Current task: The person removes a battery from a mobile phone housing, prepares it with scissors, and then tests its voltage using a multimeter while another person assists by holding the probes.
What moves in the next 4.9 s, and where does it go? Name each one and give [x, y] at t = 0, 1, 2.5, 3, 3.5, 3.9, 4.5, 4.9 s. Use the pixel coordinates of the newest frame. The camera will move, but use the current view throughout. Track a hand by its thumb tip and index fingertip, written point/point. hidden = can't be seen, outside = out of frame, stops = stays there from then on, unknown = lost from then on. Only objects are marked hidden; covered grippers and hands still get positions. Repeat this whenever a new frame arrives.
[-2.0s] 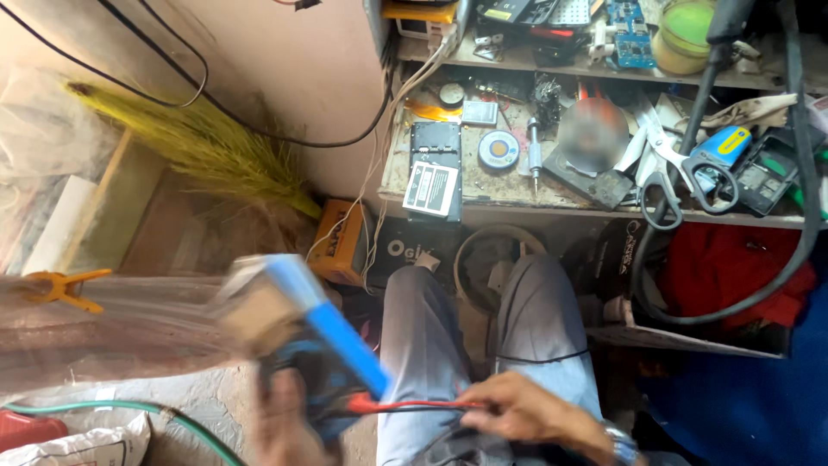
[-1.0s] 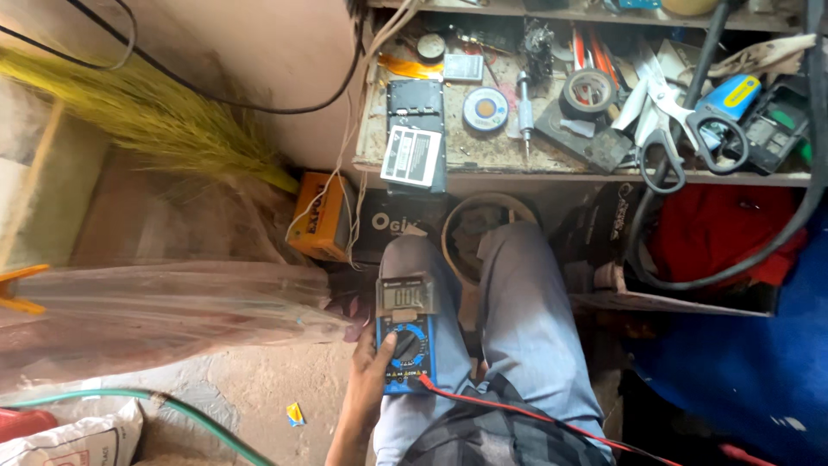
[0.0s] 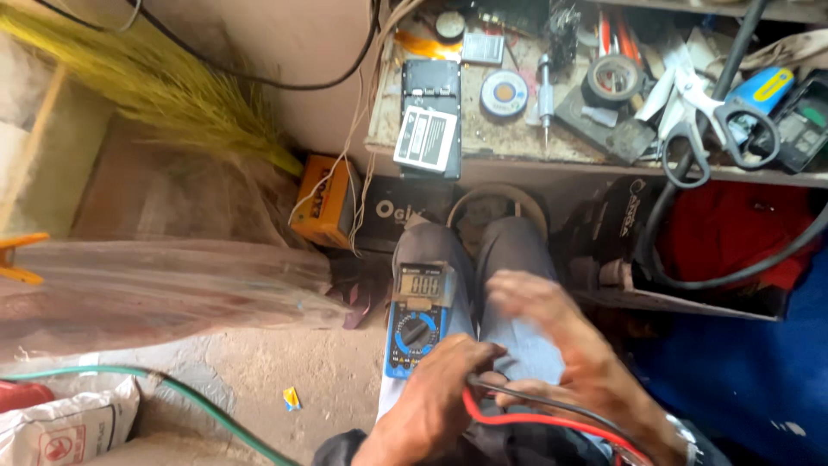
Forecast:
flat phone battery: [426, 138] [435, 134] [531, 294] [532, 306] [545, 303] [545, 303] [540, 307] [537, 324]
red test probe with lead: [476, 408] [383, 140] [501, 274] [503, 290] [511, 294] [515, 294] [524, 302] [509, 300]
black test probe with lead: [498, 388] [515, 181] [552, 304] [551, 312] [563, 309] [566, 313] [561, 341] [568, 362]
left hand: [489, 384]/[496, 353] [417, 148]/[397, 143] [517, 281]/[521, 273] [522, 292]/[516, 275] [524, 295]/[512, 283] [528, 295]/[519, 287] [535, 302]/[528, 291] [525, 296]/[518, 284]
right hand: [509, 395]/[506, 310] [482, 179]/[472, 185] [537, 304]/[539, 282] [545, 318]/[542, 302] [547, 312]/[548, 300] [547, 319]/[551, 298] [605, 325]/[602, 311] [582, 323]/[578, 320]

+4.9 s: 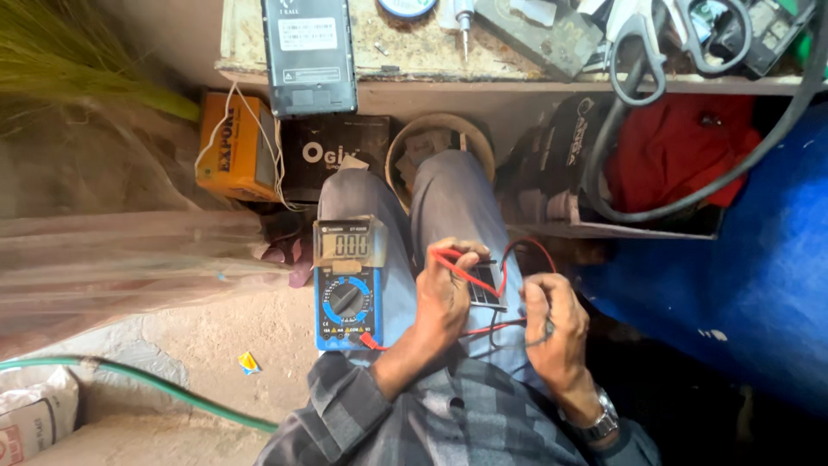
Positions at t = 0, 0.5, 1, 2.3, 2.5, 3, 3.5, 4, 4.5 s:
flat phone battery: [484, 285] [476, 234] [467, 242] [498, 247] [488, 250] stops
red test probe with lead: [453, 261] [444, 222] [444, 213] [467, 282] [467, 260] [450, 247] [456, 248] [457, 249] [464, 253]
black test probe with lead: [517, 324] [514, 260] [500, 251] [520, 255] [515, 263] [511, 269] [511, 271] [513, 272] [558, 269]
left hand: [470, 255]/[461, 243] [459, 224]/[462, 208] [455, 215]/[451, 207] [493, 277]/[486, 262] [478, 256]/[475, 240] [470, 250]/[461, 230] [475, 249]/[472, 236] [474, 250]/[472, 236] [483, 257]/[483, 241]
right hand: [530, 280]/[528, 276] [497, 252]/[504, 219] [487, 262]/[493, 233] [500, 257]/[500, 245] [496, 260]/[491, 247] [492, 258]/[487, 247] [488, 258]/[490, 243] [488, 260]/[490, 245] [553, 267]/[545, 258]

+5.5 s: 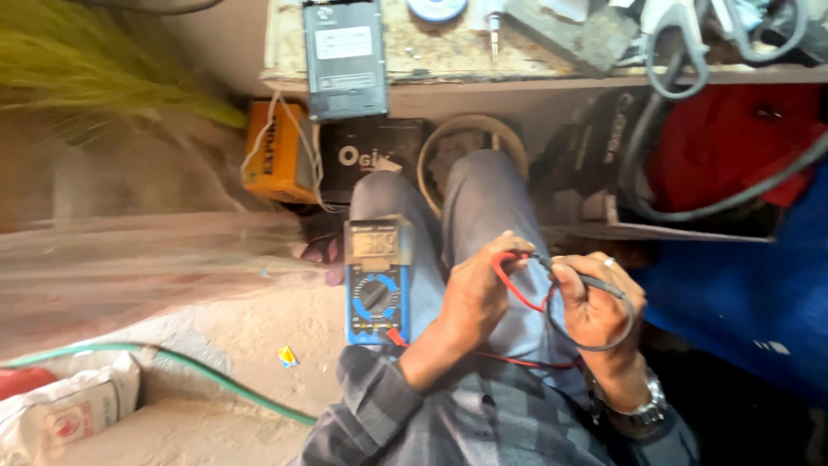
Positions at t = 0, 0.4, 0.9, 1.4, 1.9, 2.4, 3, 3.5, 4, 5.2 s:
flat phone battery: [520, 256] [520, 257] [524, 257] [520, 257] [523, 256] [524, 261] [516, 258] [505, 243] [499, 239] [497, 238]
red test probe with lead: [506, 258] [508, 257] [510, 258] [508, 257] [503, 256] [488, 259] [470, 255] [470, 253] [465, 245] [478, 241]
black test probe with lead: [576, 274] [573, 274] [576, 276] [574, 275] [593, 273] [572, 270] [549, 277] [527, 254] [523, 247] [552, 243]
left hand: [515, 263]/[520, 246] [515, 264]/[519, 242] [511, 266]/[521, 245] [515, 263]/[521, 243] [520, 262]/[520, 241] [513, 263]/[507, 250] [494, 258]/[484, 246] [492, 252]/[481, 239] [486, 243]/[474, 230] [494, 244]/[487, 229]
right hand: [555, 262]/[562, 263] [553, 261]/[562, 263] [556, 262]/[562, 264] [554, 262]/[561, 262] [588, 265]/[584, 259] [531, 261]/[552, 241] [521, 271]/[545, 252] [531, 252]/[524, 233] [524, 239]/[517, 227] [535, 232]/[539, 229]

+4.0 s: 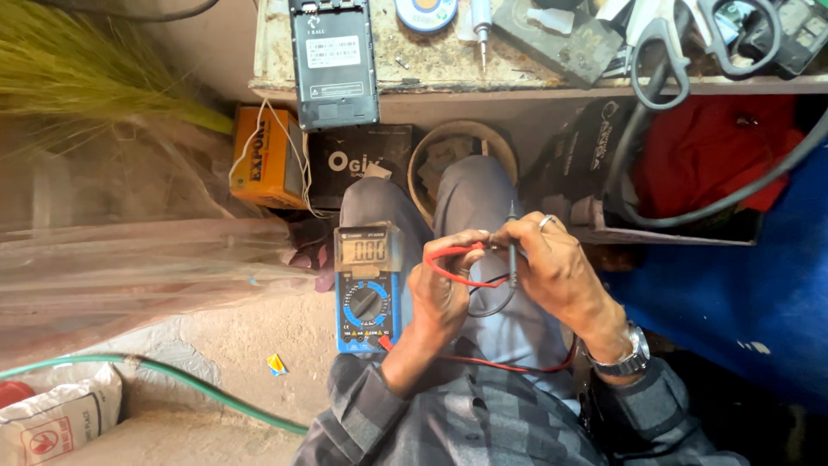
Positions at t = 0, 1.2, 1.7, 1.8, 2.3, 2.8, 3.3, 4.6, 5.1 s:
red test probe with lead: [455, 251] [469, 248] [480, 248] [480, 248] [479, 248] [474, 249] [475, 249] stops
black test probe with lead: [512, 252] [540, 248] [544, 248] [544, 248] [544, 248] [541, 246] [543, 247] stops
left hand: [476, 249]/[464, 236] [484, 250]/[477, 235] [484, 258]/[482, 237] stops
right hand: [513, 244]/[506, 233] [523, 237]/[528, 235] stops

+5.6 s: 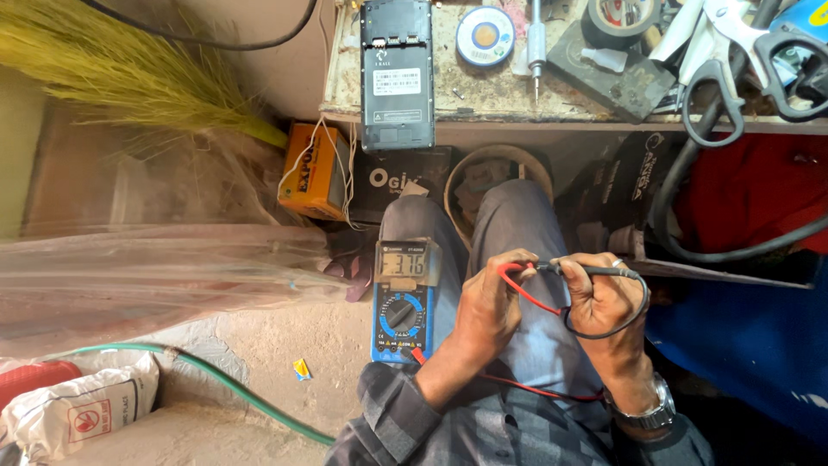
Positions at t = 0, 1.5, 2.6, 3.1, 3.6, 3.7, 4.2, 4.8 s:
flat phone battery: [529, 267] [574, 260] [492, 314] [391, 336] [382, 339] [385, 335] [384, 330] [446, 348]
red test probe with lead: [512, 268] [515, 345] hidden [498, 305] stops
black test probe with lead: [585, 269] [603, 286] [547, 296] [587, 271] [553, 265] [548, 285] [554, 256] [631, 253]
left hand: [520, 276]/[521, 257] [498, 342]/[520, 314] [447, 339]/[438, 301] [407, 328]/[407, 315] [405, 329]/[408, 316] [403, 329]/[406, 315] [393, 328]/[390, 314] [440, 328]/[460, 315]
right hand: [563, 259]/[567, 262] [573, 269]/[575, 261] [517, 300]/[514, 291] [570, 269]/[579, 256] [547, 277]/[554, 260] [523, 292]/[526, 282] [527, 302]/[539, 272] [629, 262]/[619, 262]

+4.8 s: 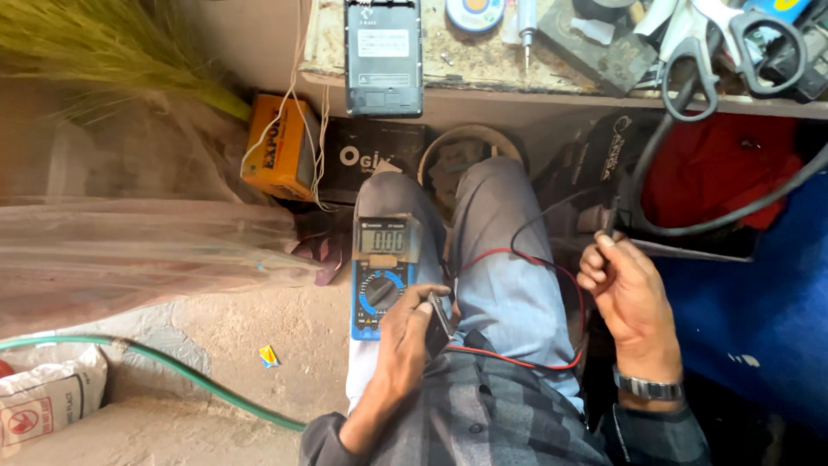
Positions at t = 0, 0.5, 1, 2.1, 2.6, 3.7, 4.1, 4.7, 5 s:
flat phone battery: [439, 320] [516, 330] [516, 330] [516, 330] [522, 285] [555, 263] [556, 263] [569, 269] [567, 271]
red test probe with lead: [485, 256] [485, 256] [519, 257] [557, 244] [566, 279] [642, 202] [635, 206] [652, 216] [645, 226]
black test probe with lead: [608, 233] [624, 235] [651, 247] [604, 235] [588, 243] [605, 200] [600, 203] [604, 215] [604, 223]
left hand: [424, 308]/[444, 294] [486, 294]/[486, 268] [492, 262]/[486, 267] [524, 268]/[526, 281] [486, 241]/[477, 227] [519, 272]/[519, 251] [519, 273]/[518, 248] [527, 276]/[522, 248] [525, 270]/[526, 264]
right hand: [606, 242]/[596, 242] [630, 256]/[607, 265] [641, 264]/[618, 264] [566, 250]/[536, 228] [545, 268]/[540, 261] [558, 218]/[556, 209] [548, 221]/[552, 213] [550, 236]/[558, 222] [550, 247]/[560, 226]

